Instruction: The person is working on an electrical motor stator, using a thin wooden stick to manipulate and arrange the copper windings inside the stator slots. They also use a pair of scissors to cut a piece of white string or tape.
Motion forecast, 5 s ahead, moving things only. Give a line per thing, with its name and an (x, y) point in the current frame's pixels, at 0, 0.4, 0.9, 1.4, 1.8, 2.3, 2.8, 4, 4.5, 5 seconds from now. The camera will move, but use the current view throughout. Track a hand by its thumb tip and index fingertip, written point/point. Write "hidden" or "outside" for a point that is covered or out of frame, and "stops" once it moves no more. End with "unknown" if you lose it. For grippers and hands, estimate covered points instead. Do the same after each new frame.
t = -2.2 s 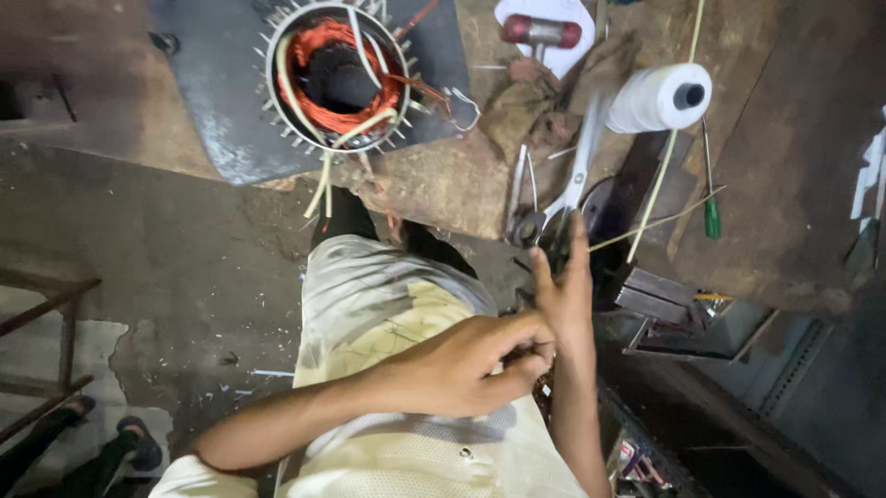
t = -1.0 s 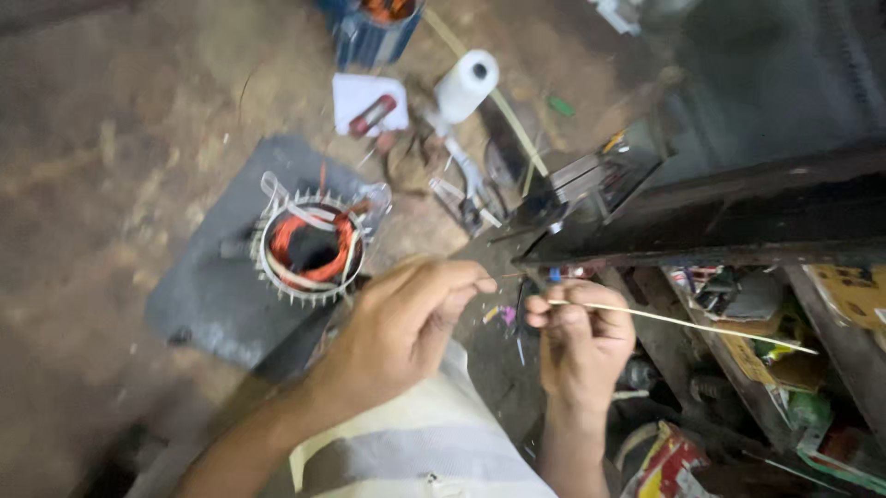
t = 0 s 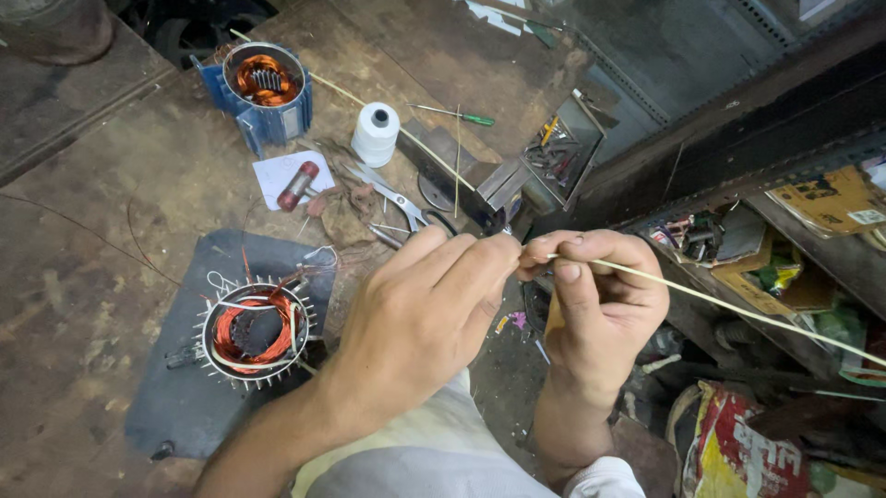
thin cream insulation sleeve: (713, 303) (709, 298) (686, 293) (686, 286) (687, 292) (639, 273) (629, 274) (520, 270) (460, 284) (400, 298)
thin copper lead wire: (534, 253) (542, 256) (525, 259) (528, 246) (527, 250) (532, 248) (523, 246) hidden (359, 323) (325, 335)
left hand: (494, 284)/(510, 247) (513, 283)/(527, 243) (518, 274)/(507, 250) (503, 284)/(510, 242) (503, 265)/(499, 244) (514, 257)/(504, 243) (514, 256)/(501, 241) (429, 295)/(406, 288) (355, 335)/(332, 328) (322, 351)/(305, 340)
right hand: (568, 263)/(575, 252) (565, 267)/(570, 260) (548, 269)/(564, 266) (528, 263)/(534, 256) (568, 260)/(569, 252) (553, 265)/(562, 252) (542, 264)/(549, 249) (479, 280)/(478, 265) (416, 304)/(410, 291) (357, 331)/(351, 317)

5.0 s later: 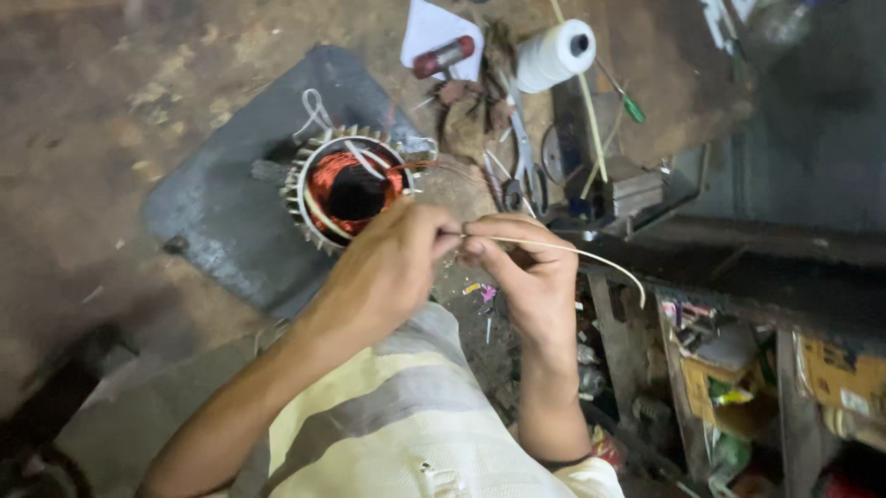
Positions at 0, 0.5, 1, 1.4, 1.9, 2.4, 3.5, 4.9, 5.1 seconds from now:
thin cream insulation sleeve: (565, 249) (529, 237) (515, 285) (404, 281) (399, 268) (395, 258) (428, 262) (399, 262) (381, 254)
thick cream insulation sleeve: (587, 100) (587, 100) (587, 100) (587, 100) (587, 100) (587, 100) (587, 100) (574, 239) (541, 258)
thin copper lead wire: (457, 235) (553, 296) (627, 342) hidden hidden hidden hidden hidden hidden
left hand: (443, 248)/(436, 227) (440, 256)/(447, 226) (397, 249)/(409, 234) (346, 258)/(371, 228) (353, 251)/(366, 227) (342, 240)/(365, 214) (352, 241)/(369, 217) (333, 241)/(309, 218) (341, 250)/(316, 208)
right hand: (478, 247)/(478, 230) (482, 270)/(495, 215) (687, 380)/(652, 350) (496, 407)/(490, 378) (380, 246)/(382, 229) (406, 285)/(408, 275) (622, 199)/(615, 169) (446, 270)/(434, 242) (421, 265)/(409, 237)

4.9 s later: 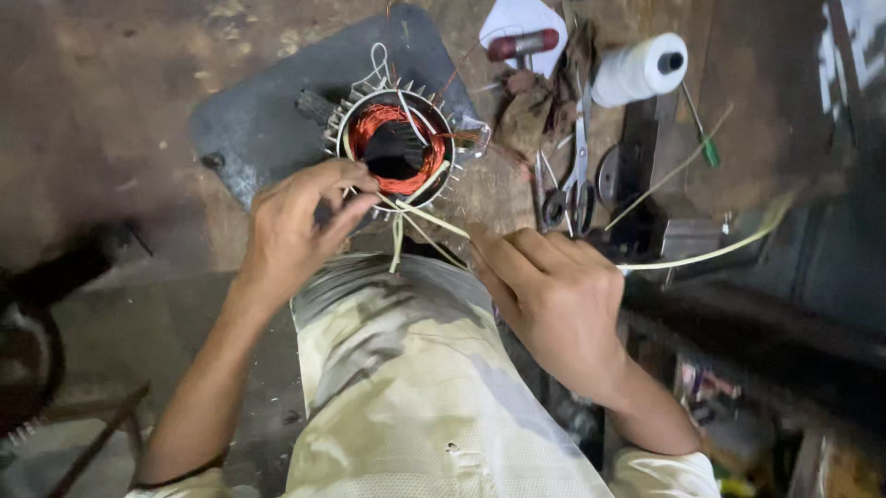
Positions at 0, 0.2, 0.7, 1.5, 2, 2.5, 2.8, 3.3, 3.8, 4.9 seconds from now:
metal scissors with black handles: (579, 166) (579, 166) (579, 166) (579, 166) (579, 166) (597, 149) (606, 186) (645, 177) (618, 158) (588, 176)
thin cream insulation sleeve: (432, 242) (418, 228) (421, 248) (456, 262) stops
thick cream insulation sleeve: (623, 267) (582, 275) (441, 263) (549, 270) (772, 214) (714, 187) (743, 145) (725, 164) hidden (574, 483)
left hand: (376, 200)/(361, 170) (381, 211)/(372, 162) (386, 206)/(406, 187) (562, 368)/(612, 345) (723, 231)/(727, 210) (709, 192)/(702, 174) (744, 153)/(740, 138) (729, 173)/(722, 160) (691, 326)/(689, 310) (454, 306)/(474, 283)
right hand: (481, 261)/(479, 228) (457, 249)/(454, 217) (450, 293)/(439, 274) (579, 369)/(578, 351) (786, 286)/(794, 272) (570, 204)/(587, 174) (606, 241)/(577, 219) (617, 269)/(613, 207) (598, 230)/(628, 184) (529, 416)/(530, 389)

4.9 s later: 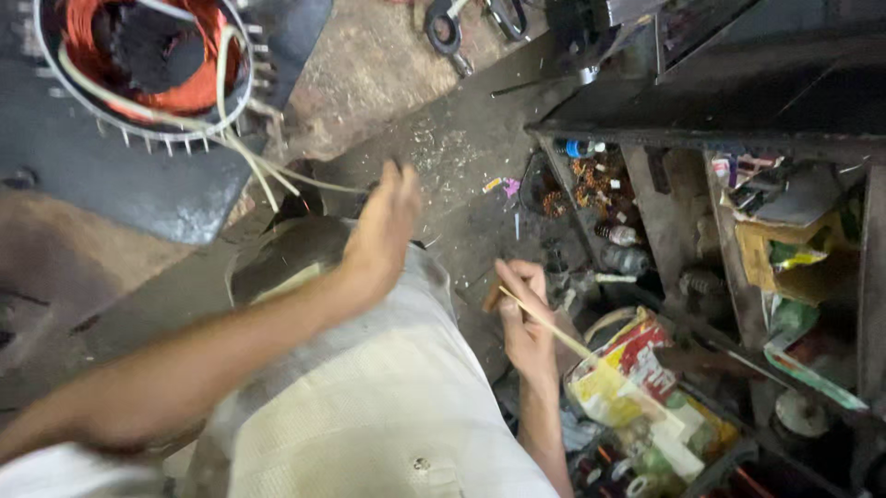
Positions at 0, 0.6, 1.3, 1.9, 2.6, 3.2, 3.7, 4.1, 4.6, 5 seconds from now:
thin cream insulation sleeve: (312, 180) (312, 180) (312, 180) (298, 165) (230, 161) (308, 162) hidden hidden hidden hidden
thick cream insulation sleeve: (581, 351) (703, 359) (664, 323) (580, 271) (523, 270) (420, 307) (136, 49) (186, 72) (99, 107) (112, 93)
thin copper lead wire: hidden (619, 283) (577, 267) hidden hidden (600, 449) hidden hidden hidden hidden
left hand: (375, 221)/(389, 185) (590, 286)/(589, 271) (533, 290)/(575, 222) (419, 264)/(437, 231) (328, 245)/(339, 202) (194, 189)/(195, 127) (73, 152)/(2, 72) (71, 142)/outside (57, 124)/(13, 71) (95, 144)/(40, 99)
right hand: (508, 302)/(502, 273) (630, 315)/(633, 303) (561, 279)/(566, 265) (469, 252)/(475, 232) (391, 247)/(395, 227) (244, 216)/(236, 187) (157, 129)/(128, 95) (189, 118)/(161, 74) unknown

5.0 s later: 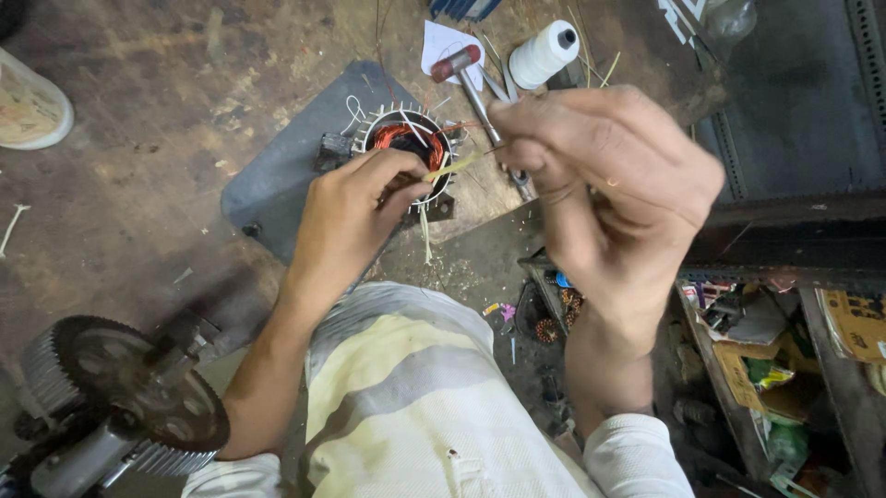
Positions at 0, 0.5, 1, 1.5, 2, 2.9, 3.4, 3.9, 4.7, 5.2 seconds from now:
thick cream insulation sleeve: (457, 166) (460, 152) (514, 146) (510, 152) (521, 163) (480, 165) (482, 166) (445, 184) (413, 192) (447, 223)
thin copper lead wire: (554, 159) (671, 100) (821, 114) (572, 174) (556, 166) (556, 163) (561, 164) hidden hidden hidden
left hand: (427, 189)/(422, 165) (421, 180)/(416, 162) (470, 191)/(481, 144) (447, 177)/(493, 139) (493, 184)/(520, 137) (406, 184)/(410, 165) (414, 180)/(416, 160) (390, 189)/(402, 160) (380, 210)/(396, 177) (382, 204)/(388, 172)
right hand: (519, 130)/(508, 119) (584, 78)/(573, 67) (699, 102)/(679, 78) (628, 203)/(595, 195) (573, 172)/(573, 158) (556, 167)/(558, 155) (562, 169)/(564, 151) (493, 206)/(488, 161) (444, 227)/(420, 192) (499, 269)/(486, 245)

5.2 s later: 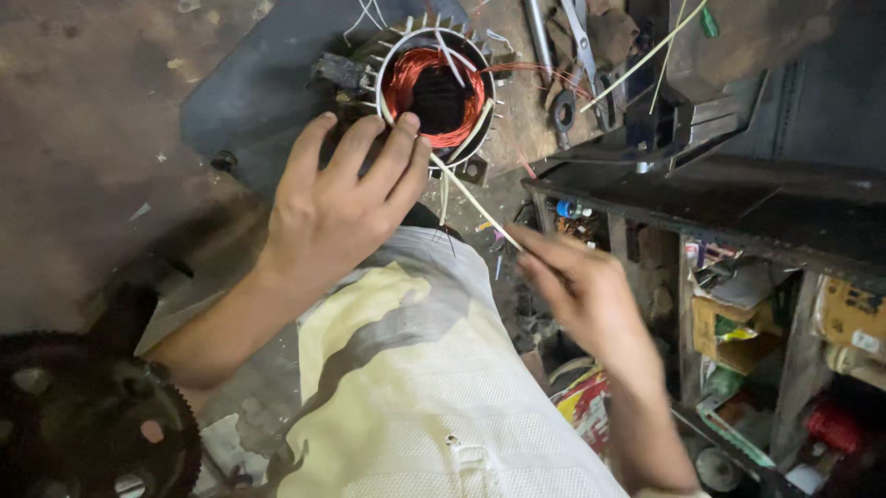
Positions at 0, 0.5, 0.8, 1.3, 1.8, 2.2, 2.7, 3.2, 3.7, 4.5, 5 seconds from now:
thick cream insulation sleeve: (473, 202) (473, 215) (490, 205) (471, 233) (464, 234) (460, 231) (466, 255) (441, 233) (493, 180) (467, 201) (471, 200)
left hand: (399, 180)/(410, 139) (482, 315)/(474, 275) (487, 270)/(487, 246) (476, 214)/(461, 213) (475, 245)/(445, 233) (474, 235)/(449, 233) (461, 210)/(440, 204) (454, 247)/(450, 231) (443, 306)/(451, 292) (444, 180)/(483, 115) (441, 173)/(461, 139)
right hand: (526, 263)/(515, 232) (568, 286)/(558, 273) (563, 245)/(564, 228) (531, 206)/(518, 178) (528, 170)/(506, 136) (510, 162)/(487, 133) (504, 180)/(471, 149) (504, 200)/(481, 163) (480, 234)/(481, 203) (476, 244)/(481, 238) (478, 258)/(479, 250)

